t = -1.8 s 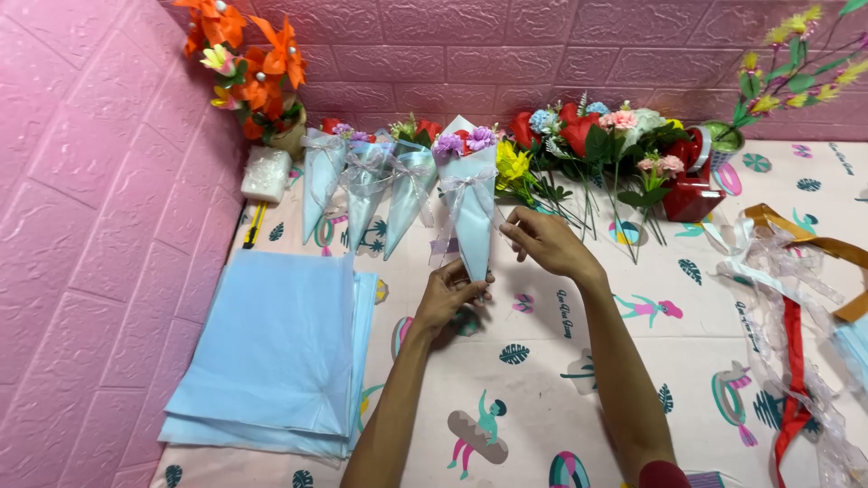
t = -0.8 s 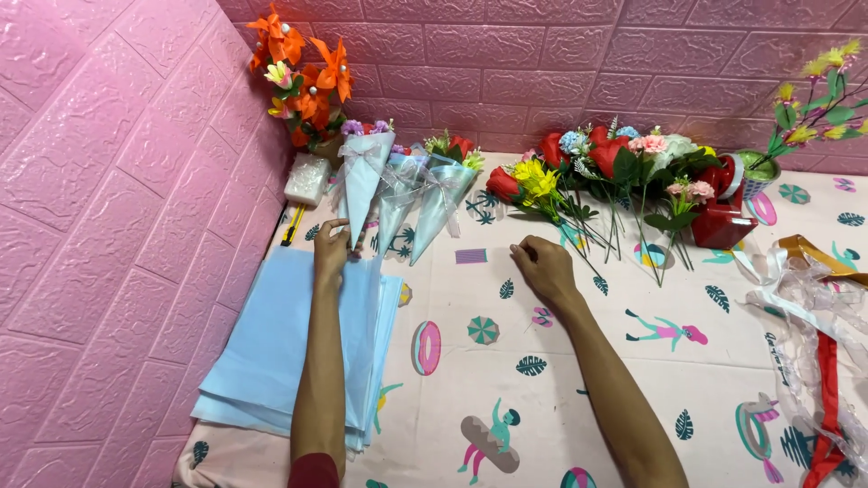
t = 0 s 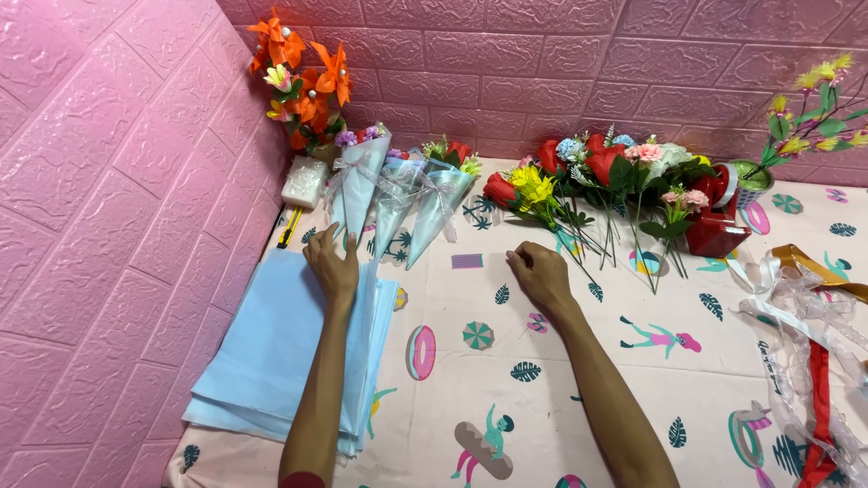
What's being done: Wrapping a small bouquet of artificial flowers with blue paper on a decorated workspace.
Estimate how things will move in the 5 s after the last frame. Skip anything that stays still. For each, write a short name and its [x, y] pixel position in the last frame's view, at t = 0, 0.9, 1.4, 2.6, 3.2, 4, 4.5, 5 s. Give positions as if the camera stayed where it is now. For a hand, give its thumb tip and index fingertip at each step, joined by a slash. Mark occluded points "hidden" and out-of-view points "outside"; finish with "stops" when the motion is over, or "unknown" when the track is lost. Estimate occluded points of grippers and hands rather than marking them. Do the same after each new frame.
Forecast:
light blue wrapping sheet: [271, 336] [280, 338] [338, 273] [514, 282] [520, 270] stops
left hand: [352, 236]/[338, 225] [333, 280]/[334, 286] [378, 241]/[381, 257] [490, 282]/[486, 260] [495, 290]/[494, 286] [478, 297]/[490, 294] [491, 297]/[494, 279] [488, 295]/[491, 288]
right hand: [509, 253]/[516, 262] [516, 254]/[521, 262] [521, 248]/[522, 260] [495, 373]/[491, 349] [530, 291]/[531, 291] [540, 301]/[525, 302] [537, 297]/[537, 296] [534, 295]/[527, 298]

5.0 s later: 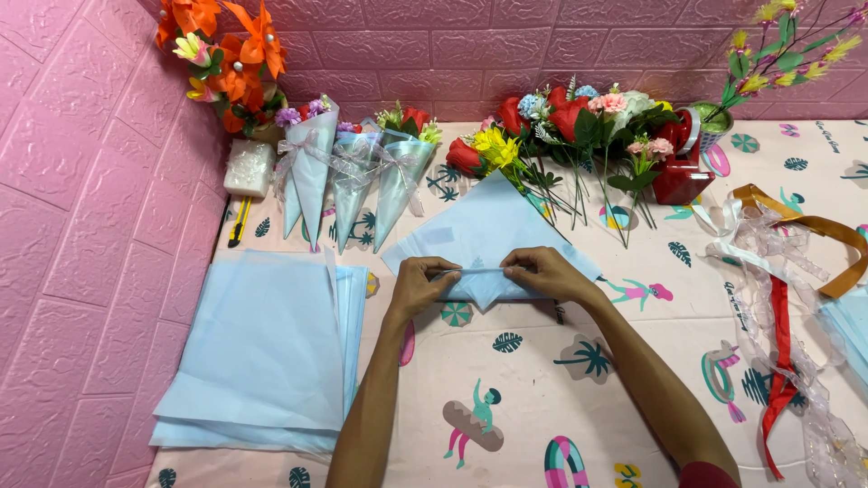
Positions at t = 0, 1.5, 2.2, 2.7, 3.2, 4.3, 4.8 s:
light blue wrapping sheet: [488, 244] [491, 287] [484, 278] stops
left hand: [460, 275]/[463, 268] [486, 307]/[485, 258] [457, 264]/[451, 238] [441, 260]/[442, 245] [470, 273]/[456, 240] stops
right hand: [508, 269]/[501, 274] [492, 273]/[482, 249] [485, 294]/[486, 249] [485, 291]/[484, 249] [502, 261]/[509, 231] [516, 245]/[522, 225] [531, 194]/[536, 187]

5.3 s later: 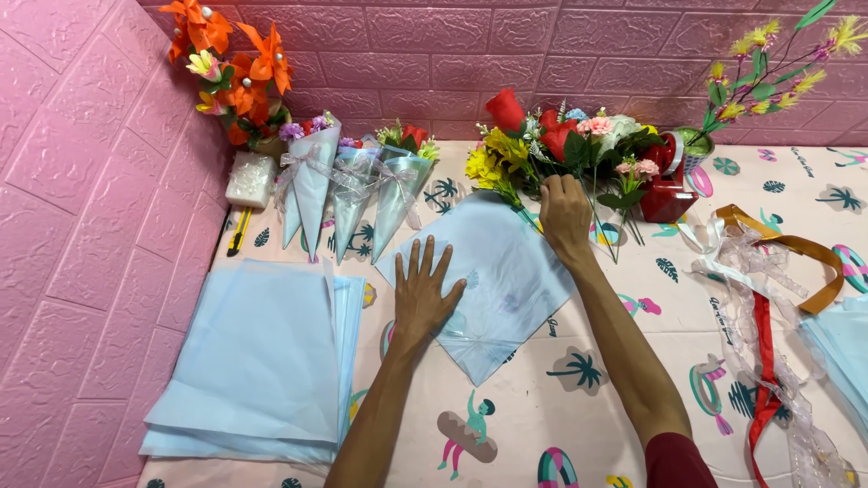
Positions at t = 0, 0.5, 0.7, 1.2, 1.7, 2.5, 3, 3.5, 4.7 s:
red artificial rose: [507, 114] [546, 140] [495, 182] [454, 211] [464, 209] [461, 210] [456, 208] [462, 198] [464, 197]
yellow artificial flower sprig: [505, 153] [505, 153] [505, 153] [505, 153] [505, 153] [508, 158] [600, 109] [478, 209] [492, 204]
left hand: [463, 279]/[450, 248] [463, 273]/[450, 244] [479, 262]/[476, 251] [464, 239]/[476, 239] [471, 262]/[475, 248] [465, 262]/[470, 249] [463, 260]/[467, 247] [477, 252]/[475, 240] [491, 262]/[490, 255]
right hand: [544, 187]/[548, 188] [517, 237]/[515, 239] [493, 269]/[490, 267] [472, 298]/[471, 298] [471, 286]/[469, 291] [539, 200]/[549, 199] [573, 170]/[577, 175] [476, 270]/[478, 271] [481, 271]/[478, 274]

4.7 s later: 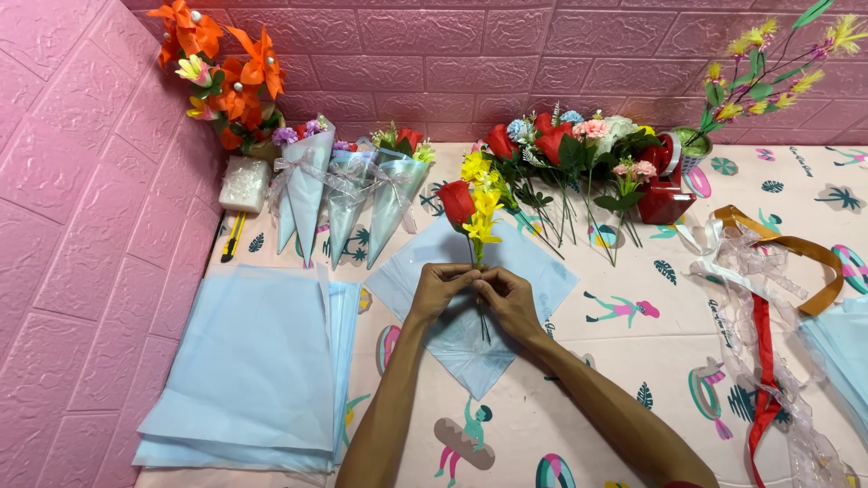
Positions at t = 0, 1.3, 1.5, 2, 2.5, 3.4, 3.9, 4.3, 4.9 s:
red artificial rose: [457, 205] [428, 197] [425, 198] [450, 190] [500, 164] [489, 188] [503, 182] [480, 184] [476, 185]
yellow artificial flower sprig: [483, 217] [451, 209] [448, 209] [475, 206] [521, 196] [511, 205] [523, 203] [503, 200] [496, 201]
yellow artificial flower sprig: [477, 168] [513, 139] [453, 227] [446, 219] [448, 215] [457, 184] [475, 190] [452, 192] [454, 198]
left hand: [486, 271]/[485, 263] [465, 261]/[465, 259] [463, 259]/[464, 258] [479, 260]/[480, 259] [478, 274]/[470, 275] [477, 258]/[474, 247] [484, 267]/[484, 261] [484, 270]/[482, 265] [481, 274]/[477, 266]
right hand: [476, 279]/[473, 282] [520, 241]/[518, 234] [477, 285]/[478, 283] [469, 289]/[471, 297] [491, 270]/[487, 281] [469, 291]/[476, 297] [475, 287]/[480, 292] [475, 288]/[477, 294] [471, 290]/[477, 298]

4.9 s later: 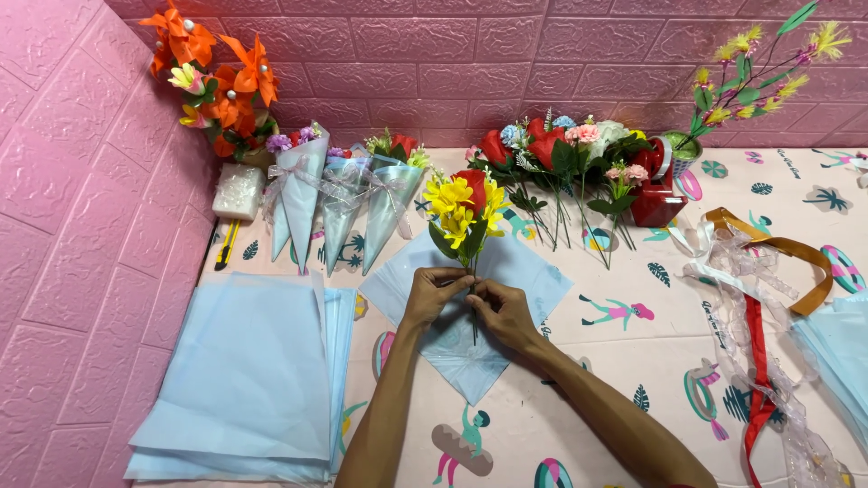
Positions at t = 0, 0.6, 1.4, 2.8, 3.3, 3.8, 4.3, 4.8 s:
red artificial rose: [471, 191] [466, 192] [458, 185] [504, 186] [506, 182] [488, 191] [516, 180] [486, 169]
yellow artificial flower sprig: [491, 206] [489, 207] [481, 198] [526, 207] [529, 197] [510, 207] [537, 201] [507, 187]
yellow artificial flower sprig: [449, 203] [439, 202] [433, 199] [473, 189] [477, 185] [462, 196] [489, 186] [462, 174]
left hand: [477, 279]/[473, 271] [476, 275]/[475, 271] [473, 269]/[470, 267] [503, 285]/[506, 280] [502, 285]/[506, 282] [499, 291]/[502, 287] [509, 282]/[512, 282] [484, 283]/[487, 273]
right hand: [467, 295]/[473, 303] [465, 296]/[472, 303] [466, 295]/[465, 299] [494, 271]/[499, 271] [500, 263]/[500, 264] [491, 274]/[490, 271] [497, 266]/[500, 273] [492, 266]/[485, 253]

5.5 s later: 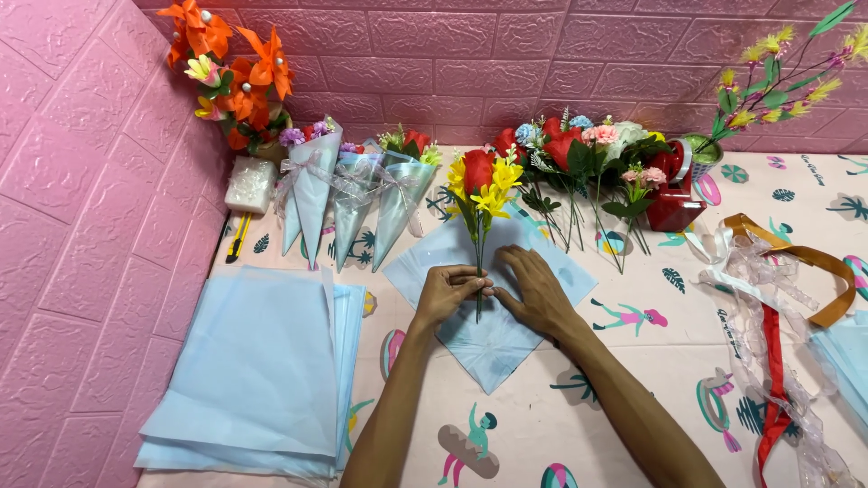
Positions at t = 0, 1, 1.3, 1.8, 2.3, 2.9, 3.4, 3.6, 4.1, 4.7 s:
red artificial rose: [477, 174] [479, 178] [477, 177] [523, 186] [499, 190] [499, 188] [502, 191] [502, 190] [489, 190] [500, 190]
yellow artificial flower sprig: [499, 187] [502, 191] [500, 191] [541, 205] [521, 204] [520, 203] [520, 209] [520, 207] [512, 202] [522, 204]
yellow artificial flower sprig: [457, 180] [457, 184] [455, 184] [496, 186] [475, 193] [476, 192] [476, 195] [477, 194] [469, 195] [477, 195]
left hand: [486, 282]/[488, 272] [491, 284]/[494, 274] [490, 283]/[494, 273] [502, 293]/[505, 281] [502, 301]/[505, 292] stops
right hand: [490, 288]/[494, 254] [491, 289]/[490, 271] [491, 292]/[486, 275] [495, 271]/[488, 276] [494, 274]/[488, 282] [491, 277]/[483, 281] [492, 275]/[484, 284] [494, 278]/[485, 287] [622, 215]/[621, 216] [708, 190]/[705, 198]

